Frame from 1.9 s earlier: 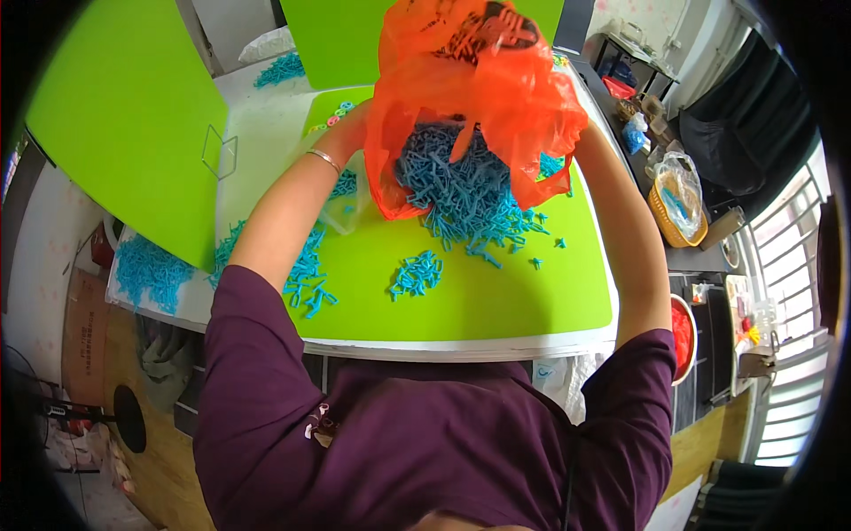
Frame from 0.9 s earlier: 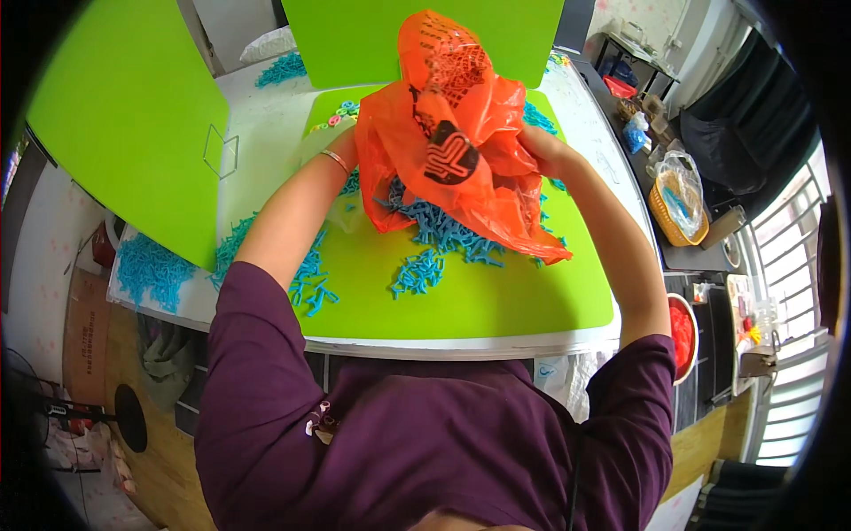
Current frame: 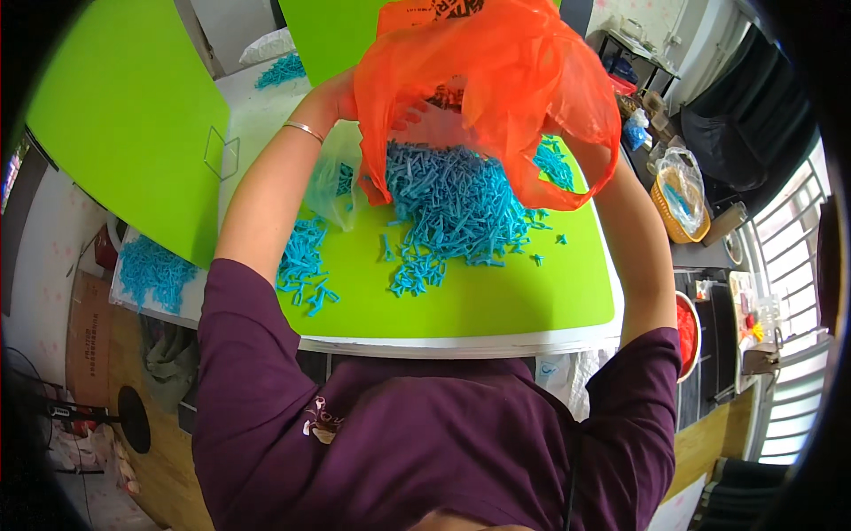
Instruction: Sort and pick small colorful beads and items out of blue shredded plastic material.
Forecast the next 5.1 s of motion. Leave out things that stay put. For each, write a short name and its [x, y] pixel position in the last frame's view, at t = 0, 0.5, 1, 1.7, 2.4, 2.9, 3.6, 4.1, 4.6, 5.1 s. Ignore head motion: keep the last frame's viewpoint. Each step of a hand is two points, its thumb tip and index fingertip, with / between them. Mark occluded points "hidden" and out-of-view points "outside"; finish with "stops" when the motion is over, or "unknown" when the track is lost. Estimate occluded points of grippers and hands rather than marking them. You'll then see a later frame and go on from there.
red plastic bag: [485, 82] [520, 81] [558, 96] [644, 106] [616, 125] [590, 111] stops
handful of blue plastic pieces: hidden hidden hidden hidden hidden hidden [470, 117] [461, 106] [459, 84] [582, 99]
left hand: [395, 70]/[430, 91] [434, 28]/[453, 53] [504, 10]/[518, 45] [592, 68]/[569, 52] [557, 81]/[546, 57] [533, 110]/[521, 101] [457, 112]/[407, 95] [467, 92]/[459, 91] [457, 63]/[457, 63] [578, 52]/[578, 66]
right hand: [531, 109]/[521, 106] [554, 112]/[543, 107] [589, 128]/[576, 119] [655, 161]/[642, 149] [630, 154]/[630, 136] [580, 171]/[579, 144] [503, 114]/[503, 102] [469, 93]/[468, 91] [468, 67]/[463, 62] [595, 82]/[587, 78]

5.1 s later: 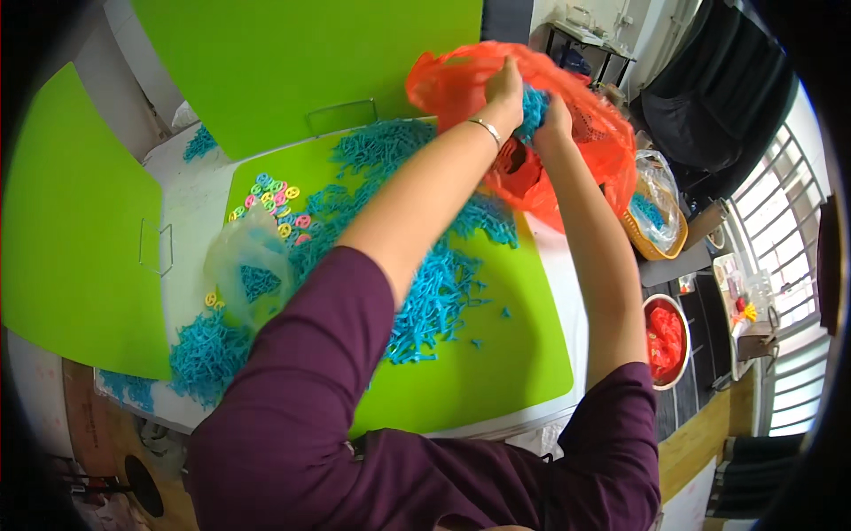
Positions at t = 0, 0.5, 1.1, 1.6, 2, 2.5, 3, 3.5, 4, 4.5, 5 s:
handful of blue plastic pieces: [531, 113] [525, 137] [525, 137] [525, 137] [525, 137] [525, 137] hidden hidden hidden hidden hidden
handful of blue plastic pieces: [388, 146] [388, 146] [388, 146] [393, 147] [387, 156] [385, 135] [553, 144] hidden hidden hidden hidden
handful of blue plastic pieces: hidden hidden hidden hidden hidden hidden hidden [457, 207] [414, 182] [406, 182] [441, 136]
left hand: [520, 56]/[522, 72] [471, 91]/[473, 100] [386, 112]/[364, 114] [402, 135]/[390, 128] [383, 130]/[372, 130] [373, 93]/[378, 94] [517, 53]/[527, 75] [413, 105]/[419, 102] [398, 129]/[412, 139] [403, 141]/[407, 150] [433, 95]/[436, 88]
right hand: [545, 89]/[535, 84] [549, 118]/[539, 114] [455, 131]/[462, 130] [403, 126]/[410, 134] [392, 130]/[398, 135] [388, 99]/[383, 98] [577, 103]/[562, 115] [497, 229]/[494, 188] [410, 182]/[423, 148] [407, 145]/[401, 148] [448, 97]/[438, 94]

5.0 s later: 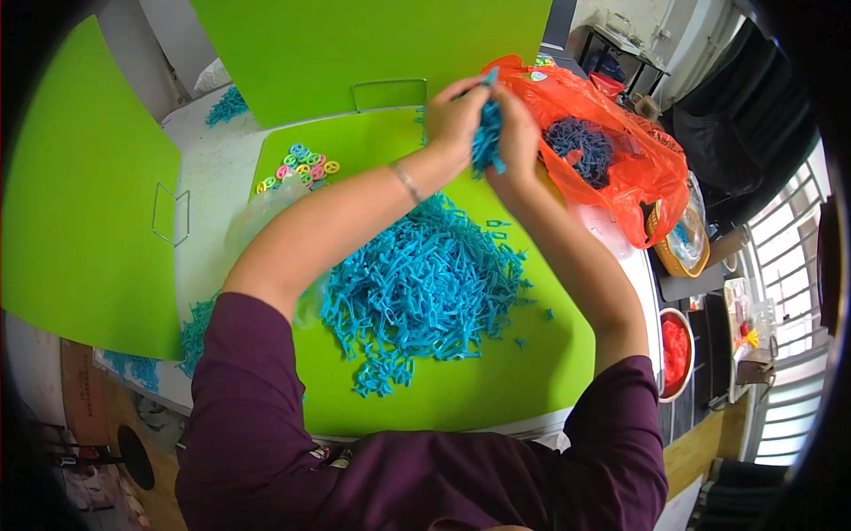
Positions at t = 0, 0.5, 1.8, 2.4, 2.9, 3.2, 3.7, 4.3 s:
handful of blue plastic pieces: [488, 130] [585, 147] hidden hidden hidden hidden hidden hidden
handful of blue plastic pieces: [437, 118] [437, 118] [459, 153] [453, 155] [447, 153] [464, 157] [443, 147] [609, 98]
left hand: [486, 89]/[488, 82] [588, 69]/[578, 85] [455, 130]/[452, 125] [447, 110]/[435, 103] [438, 110]/[434, 106] [464, 126]/[443, 112] [428, 103]/[441, 107] [588, 50]/[596, 58]
right hand: [502, 92]/[490, 88] [617, 116]/[608, 129] [461, 115]/[464, 114] [470, 127]/[475, 120] [492, 174]/[492, 169] [466, 133]/[472, 124] [446, 110]/[438, 113] [614, 73]/[600, 66]

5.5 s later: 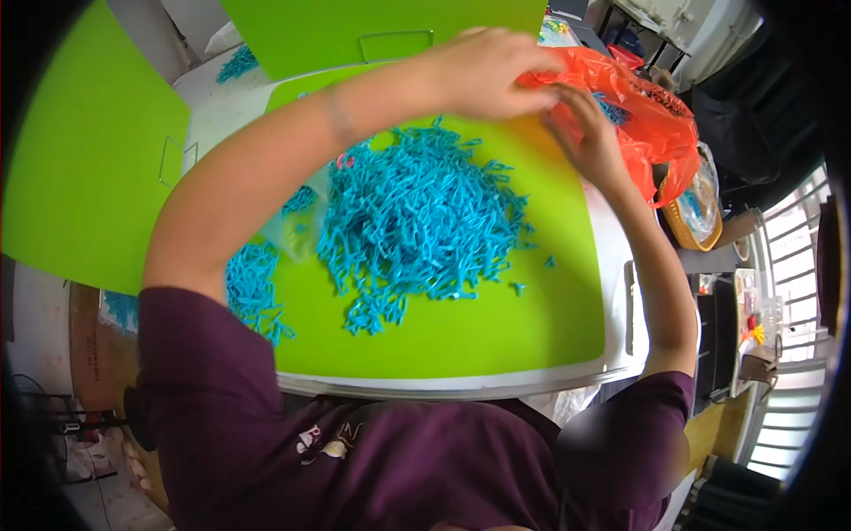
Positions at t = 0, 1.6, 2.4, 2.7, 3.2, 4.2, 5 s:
large heap of blue plastic pieces: [422, 219] [417, 143] [434, 152] [439, 146] stops
left hand: [538, 107]/[551, 68] [361, 255]/[365, 218] [394, 320]/[397, 274] [398, 339]/[405, 317] [383, 331]/[366, 328] [421, 213]/[432, 192] [291, 431]/[353, 405]
right hand: [544, 123]/[541, 93] [464, 200]/[445, 170] [455, 238]/[427, 221] [416, 272]/[394, 257] [403, 267]/[386, 232] [461, 280]/[447, 244] [456, 342]/[444, 311]

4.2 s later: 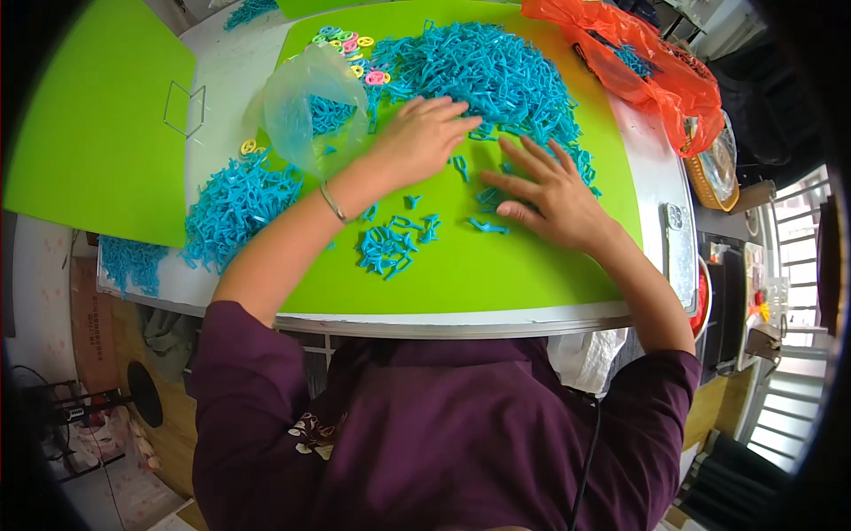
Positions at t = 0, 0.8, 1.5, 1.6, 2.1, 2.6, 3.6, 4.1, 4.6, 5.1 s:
left hand: [462, 142]/[474, 122] [377, 349]/[485, 291] outside outside outside [462, 291]/[503, 254] [537, 228]/[549, 178] [480, 197]/[500, 205] [451, 213]/[456, 196] [537, 226]/[555, 212]
right hand: [504, 211]/[491, 173] [499, 278]/[489, 242] [545, 208]/[547, 195] [536, 192]/[539, 180] [491, 204]/[491, 195] [541, 262]/[537, 216] [596, 227]/[604, 220] [511, 240]/[503, 213] [601, 230]/[602, 209] [605, 187]/[604, 178]

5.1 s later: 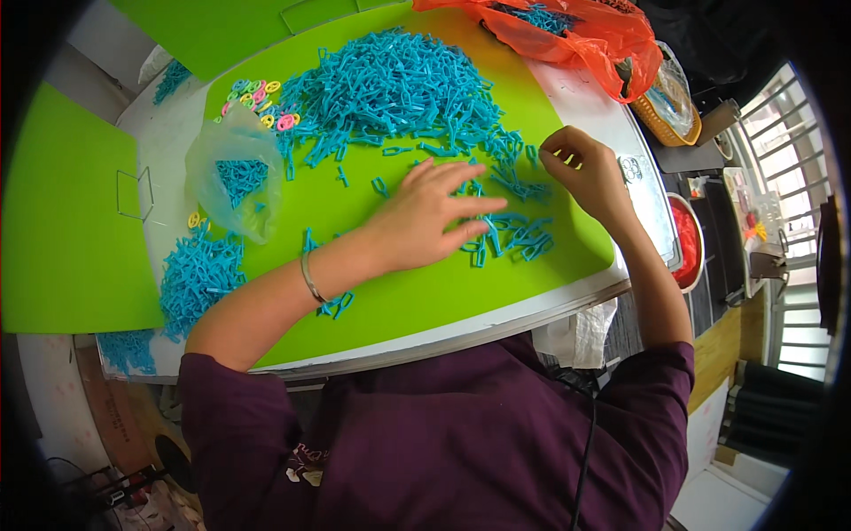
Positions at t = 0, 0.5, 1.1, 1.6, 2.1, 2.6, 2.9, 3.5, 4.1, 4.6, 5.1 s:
left hand: [477, 224]/[494, 204] [497, 168]/[500, 159] [481, 164]/[477, 154] [499, 168]/[491, 161] [359, 249]/[352, 237] [341, 258]/[328, 232] [421, 220]/[412, 197] [414, 196]/[416, 182] [490, 197]/[483, 184] [359, 235]/[355, 222] [459, 188]/[465, 174]
right hand: [545, 160]/[542, 152] [539, 177]/[534, 166] [566, 175]/[565, 164] [561, 196]/[562, 183] [556, 210]/[558, 204] [515, 200]/[529, 198] [542, 186]/[551, 183] [544, 167]/[551, 168] [540, 211]/[545, 201] [518, 276]/[500, 237] [521, 257]/[504, 228]

